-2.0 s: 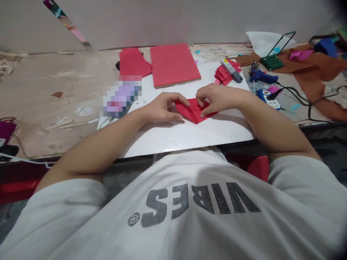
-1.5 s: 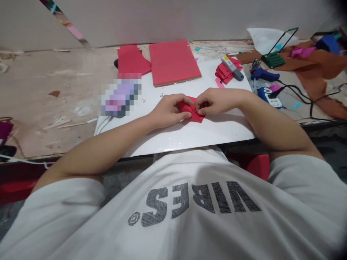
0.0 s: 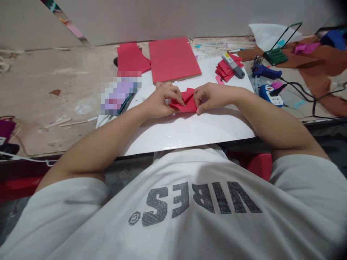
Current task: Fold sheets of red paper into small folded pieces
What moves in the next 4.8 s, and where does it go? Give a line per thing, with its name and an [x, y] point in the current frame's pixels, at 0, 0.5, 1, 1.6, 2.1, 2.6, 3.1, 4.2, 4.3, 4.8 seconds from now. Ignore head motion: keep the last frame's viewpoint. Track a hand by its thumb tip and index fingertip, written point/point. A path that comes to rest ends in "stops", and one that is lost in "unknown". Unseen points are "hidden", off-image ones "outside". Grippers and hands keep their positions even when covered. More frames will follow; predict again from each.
folded red paper: [186, 102] [187, 102] [186, 106] [188, 106] [187, 107] [187, 108] [188, 106] [186, 107] [186, 107] [183, 109]
left hand: [184, 111]/[182, 108] [186, 114]/[190, 113] [186, 113]/[184, 113] [187, 116]/[185, 119] [185, 113]/[187, 107] [184, 113]/[189, 106] [181, 112]/[181, 110] [182, 118]/[181, 110] stops
right hand: [192, 116]/[200, 110] [194, 115]/[197, 110] [196, 112]/[200, 110] [197, 116]/[199, 111] [194, 116]/[200, 112] [192, 113]/[198, 110] [191, 112]/[197, 110] [193, 112]/[198, 109] [192, 112]/[196, 109] [188, 115]/[184, 111]

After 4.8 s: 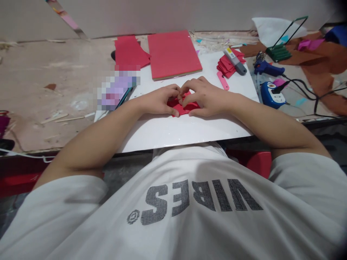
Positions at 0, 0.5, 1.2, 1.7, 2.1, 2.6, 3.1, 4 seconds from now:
folded red paper: [183, 105] [180, 99] [181, 90] [186, 90] [188, 90] [191, 95] [192, 92] [191, 77]
left hand: [183, 117]/[180, 106] [182, 106]/[180, 104] [184, 88]/[184, 86] [184, 88]/[185, 88] [188, 88]/[185, 87] [189, 89]/[186, 89] [190, 87]/[189, 88] [191, 86]/[183, 78]
right hand: [188, 113]/[184, 108] [187, 99]/[183, 99] [189, 86]/[182, 86] [190, 86]/[185, 87] [191, 81]/[187, 84] [196, 83]/[189, 82] [199, 78]/[197, 81] [191, 74]/[193, 56]

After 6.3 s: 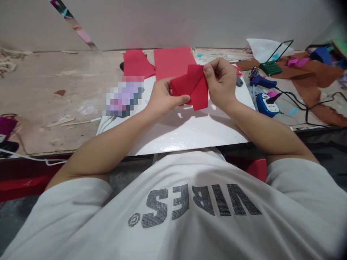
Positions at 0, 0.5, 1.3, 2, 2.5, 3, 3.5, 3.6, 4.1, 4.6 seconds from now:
folded red paper: [192, 87] [183, 84] [189, 81] [187, 92] [187, 90] [187, 87] [185, 84] [185, 84] [187, 91] [190, 91]
left hand: [190, 99]/[181, 86] [181, 80]/[162, 66] [185, 90]/[171, 77] [186, 90]/[177, 87] [182, 84]/[178, 85] [175, 85]/[174, 88] [184, 88]/[169, 68] [184, 88]/[172, 70] [182, 92]/[183, 92] [186, 93]/[184, 94]
right hand: [205, 62]/[205, 74] [190, 93]/[196, 86] [195, 83]/[198, 75] [187, 94]/[196, 87] [189, 88]/[195, 85] [193, 91]/[193, 92] [191, 92]/[194, 89] [188, 88]/[194, 78] [187, 94]/[188, 90] [188, 94]/[189, 87]

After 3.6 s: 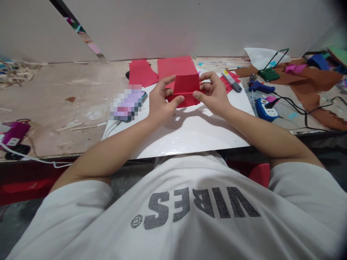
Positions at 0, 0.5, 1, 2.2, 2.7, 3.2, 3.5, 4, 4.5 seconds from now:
folded red paper: [186, 90] [188, 97] [191, 97] [186, 80] [190, 89] [190, 94] [191, 98] [185, 98] [185, 100]
left hand: [185, 95]/[174, 78] [184, 98]/[184, 98] [187, 98]/[186, 100] [188, 95]/[185, 89] [189, 93]/[183, 96] [183, 90]/[185, 88] [178, 93]/[181, 96] [181, 99]/[175, 96] [186, 96]/[185, 97]
right hand: [189, 94]/[194, 85] [188, 99]/[189, 96] [189, 100]/[190, 94] [188, 91]/[186, 91] [187, 94]/[192, 83] [191, 91]/[193, 92] [194, 92]/[197, 93] [189, 97]/[184, 94] [188, 98]/[184, 99]

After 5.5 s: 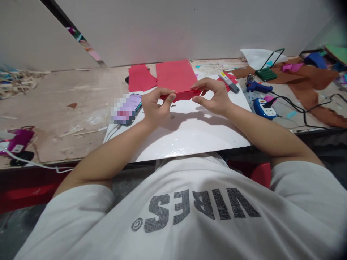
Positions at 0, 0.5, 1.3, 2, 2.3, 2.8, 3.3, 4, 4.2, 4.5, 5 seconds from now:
folded red paper: [184, 95] [186, 101] [182, 112] [179, 107] [179, 106] [182, 105] [182, 118] [186, 99] [188, 96] [191, 95] [188, 97]
left hand: [175, 94]/[171, 94] [178, 101]/[179, 101] [186, 106]/[178, 103] [186, 106]/[179, 105] [185, 105]/[182, 105] [184, 105]/[178, 98] [187, 113]/[181, 106] [183, 105]/[178, 97] [183, 106]/[175, 96] [178, 102]/[179, 98] [186, 109]/[183, 105]
right hand: [188, 101]/[191, 90] [186, 99]/[188, 97] [187, 106]/[185, 100] [187, 104]/[184, 104] [185, 103]/[184, 105] [185, 98]/[187, 96] [184, 101]/[191, 106] [205, 82]/[193, 88] [189, 104]/[187, 86] [188, 98]/[190, 79] [192, 98]/[189, 84]

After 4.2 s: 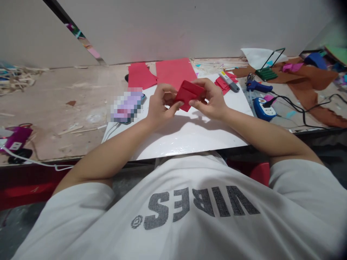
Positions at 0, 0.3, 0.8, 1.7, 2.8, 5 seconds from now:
folded red paper: [188, 95] [191, 94] [189, 95] [182, 96] [185, 119] [222, 75]
gray utility knife: [229, 82] [229, 82] [229, 82] [229, 82] [229, 82] [235, 77]
left hand: [183, 105]/[175, 94] [178, 101]/[179, 96] [186, 108]/[183, 104] [181, 97]/[176, 96] [193, 111]/[187, 114] [222, 72]/[221, 69]
right hand: [189, 103]/[188, 85] [188, 97]/[191, 78] [192, 97]/[190, 82] [189, 93]/[189, 92] [184, 103]/[198, 109] [225, 79]/[230, 82]

